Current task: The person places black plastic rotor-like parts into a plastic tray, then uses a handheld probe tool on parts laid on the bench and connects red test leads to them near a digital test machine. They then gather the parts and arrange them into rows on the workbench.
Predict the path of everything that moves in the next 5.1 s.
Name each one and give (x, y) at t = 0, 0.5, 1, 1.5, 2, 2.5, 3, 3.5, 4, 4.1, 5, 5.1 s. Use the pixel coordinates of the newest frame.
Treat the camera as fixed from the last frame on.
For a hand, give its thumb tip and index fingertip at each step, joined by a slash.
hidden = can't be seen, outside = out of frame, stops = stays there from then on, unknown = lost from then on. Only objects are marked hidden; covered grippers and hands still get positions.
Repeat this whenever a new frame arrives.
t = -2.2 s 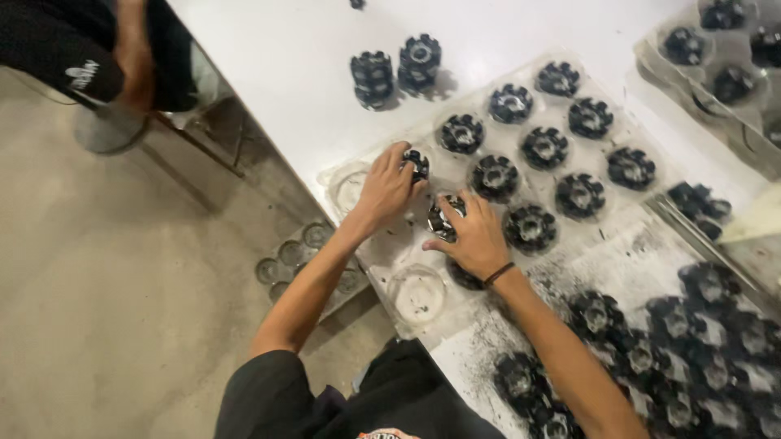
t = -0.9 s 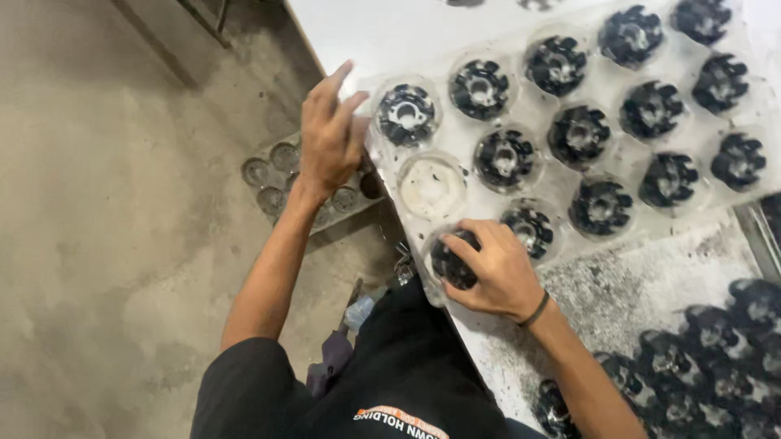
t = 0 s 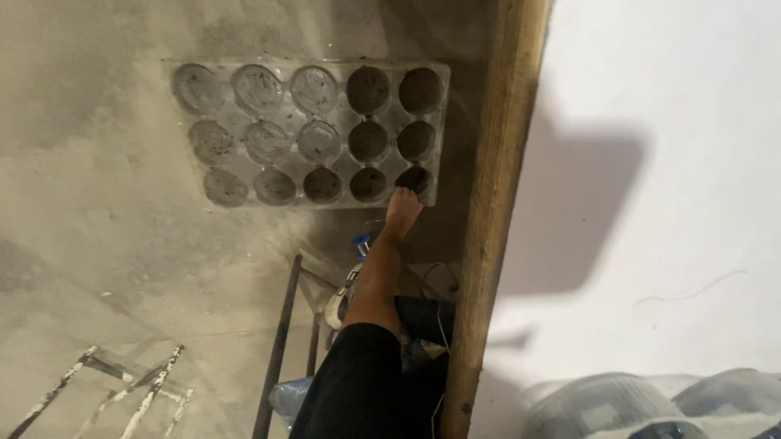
clear plastic tray: (311, 134) (327, 99) hidden outside (731, 420) stops
left hand: (416, 208)/(415, 201) (285, 144)/(292, 148) unknown

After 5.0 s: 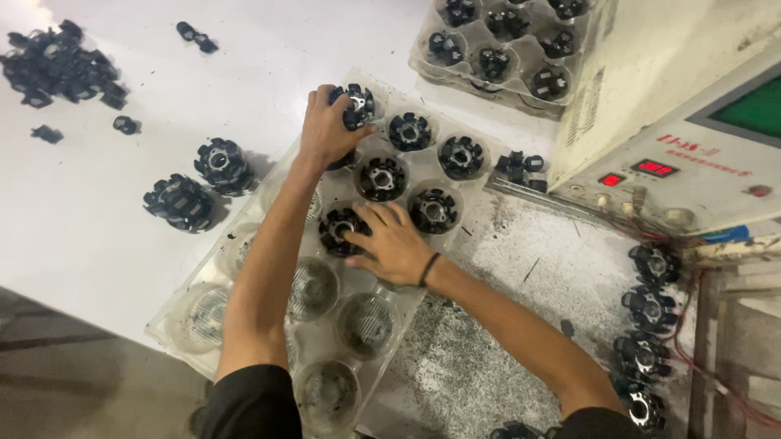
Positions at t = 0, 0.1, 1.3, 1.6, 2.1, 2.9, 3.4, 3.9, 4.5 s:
black rotor part: hidden hidden outside (488, 418) (301, 183) (294, 201) stops
black rotor part: hidden hidden (567, 309) (513, 305) (497, 311) (404, 263) stops
black rotor part: hidden hidden hidden hidden (638, 403) (638, 403) (617, 391) hidden hidden
black rotor part: hidden hidden hidden hidden outside outside outside outside (289, 278)
black rotor part: hidden hidden hidden hidden hidden outside outside outside (529, 402)
red test leads: (696, 366) (696, 366) (696, 366) (696, 366) (696, 366) (724, 345) outside stops
left hand: (375, 133)/(352, 107) (390, 119)/(361, 92) outside outside/(484, 408) (324, 196)/(295, 180) (260, 245)/(240, 241) (534, 325)/(558, 291) outside (316, 297)/(293, 285)
right hand: (359, 261)/(365, 235) (464, 242)/(461, 234) (545, 329)/(566, 314) (509, 327)/(520, 308) (484, 339)/(493, 305) (594, 309)/(599, 269) (584, 384)/(612, 351) outside/(581, 418) (502, 429)/(519, 363)

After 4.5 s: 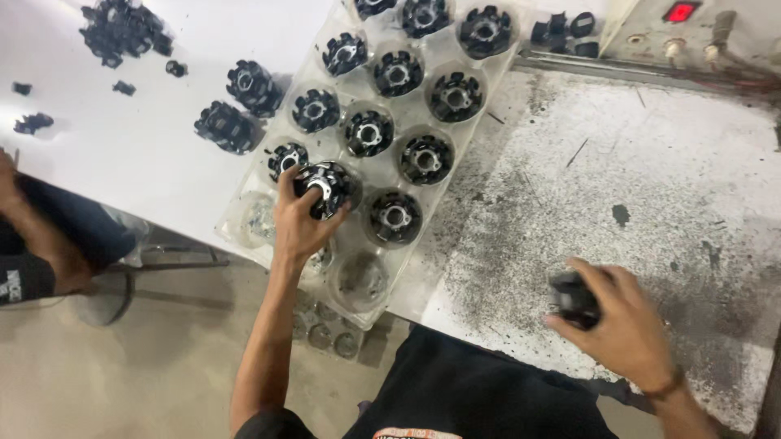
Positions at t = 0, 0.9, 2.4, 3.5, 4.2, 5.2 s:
black rotor part: (323, 190) outside outside outside hidden hidden
black rotor part: (576, 299) outside outside outside hidden hidden
black rotor part: (248, 80) (248, 80) (200, 71) (666, 205) (692, 207) (692, 207)
black rotor part: hidden hidden hidden (578, 166) (661, 272) (680, 267)
black rotor part: hidden hidden hidden (519, 151) (585, 167) (627, 171)
black rotor part: hidden hidden hidden hidden (496, 163) (583, 250)
left hand: (347, 204)/(325, 195) (305, 255)/(240, 259) (233, 67)/(204, 45) (528, 176)/(507, 146) (574, 195)/(566, 168) (547, 269)/(559, 241)
right hand: (544, 325)/(566, 261) (382, 285)/(368, 241) (402, 77)/(419, 45) (615, 223)/(661, 210) (625, 294)/(649, 279) (598, 203)/(610, 178)

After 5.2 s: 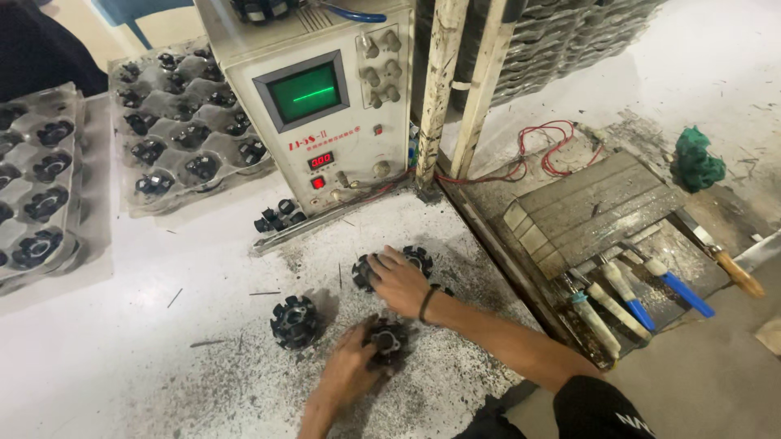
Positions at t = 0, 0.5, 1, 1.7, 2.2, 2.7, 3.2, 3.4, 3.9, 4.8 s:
black rotor part: (383, 340) (389, 325) stops
black rotor part: (294, 321) (292, 323) (426, 384) (452, 351) stops
black rotor part: hidden hidden (296, 326) (425, 394) (412, 380) (418, 376) stops
thin solder wire: outside outside outside outside hidden hidden hidden (397, 433) (491, 406) (503, 422)
left hand: (386, 370)/(377, 343) (316, 339)/(294, 328) (326, 343)/(302, 323) (424, 386)/(410, 361) (350, 366)/(345, 334) unknown
right hand: (382, 297)/(375, 278) (393, 353)/(394, 330) (430, 418)/(437, 391) (457, 394)/(454, 366) (408, 430)/(416, 390) outside/(356, 435) outside/(382, 436) (446, 417)/(444, 413) (585, 339)/(578, 327) (592, 318)/(603, 312)

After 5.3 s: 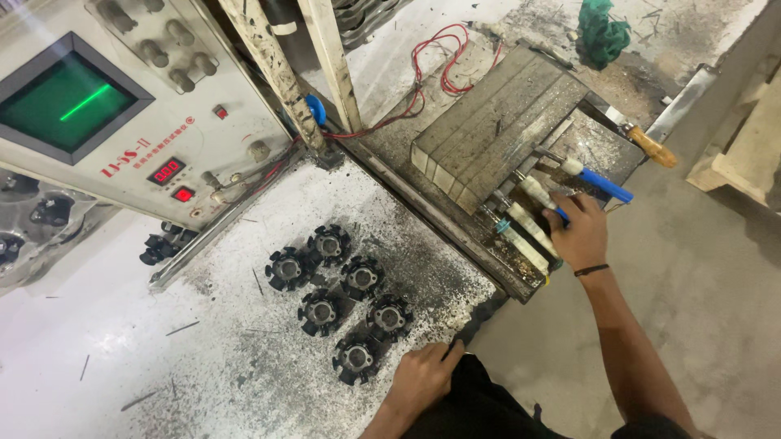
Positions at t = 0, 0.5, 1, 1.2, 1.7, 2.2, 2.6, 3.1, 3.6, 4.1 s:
thin solder wire: (464, 354) (460, 354) (459, 354) (384, 407) (381, 412) (379, 407) (380, 410) (381, 412) (449, 355) hidden
left hand: (444, 365)/(458, 346) (445, 363)/(448, 352) (443, 365)/(448, 350) (443, 365)/(447, 349) (445, 365)/(449, 349) (444, 365)/(449, 350) (441, 367)/(449, 349) (444, 363)/(448, 350) (433, 362)/(446, 356) (355, 377)/(361, 368)

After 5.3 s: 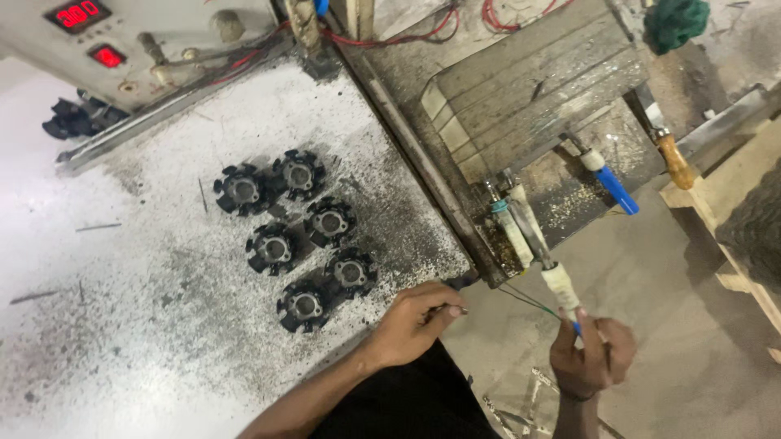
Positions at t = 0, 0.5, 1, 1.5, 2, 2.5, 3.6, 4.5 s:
blue-handled soldering iron: (558, 283) (441, 264) (486, 327) (477, 320) (467, 311) (476, 280) (442, 228) (406, 199)
thin solder wire: (459, 310) (444, 282) (254, 402) (266, 396) (269, 396) hidden (311, 380) (286, 375)
left hand: (455, 314)/(460, 311) (443, 288)/(451, 284) (336, 309)/(337, 293) (353, 321)/(350, 296) (352, 318)/(354, 296) (320, 323)/(318, 299) (332, 265)/(329, 239) (302, 206)/(309, 195)
right hand: (568, 311)/(581, 310) (441, 354)/(453, 313) (466, 328)/(462, 302) (454, 320)/(450, 294) (437, 311)/(436, 284) (454, 279)/(445, 261) (416, 233)/(416, 214) (378, 194)/(381, 177)

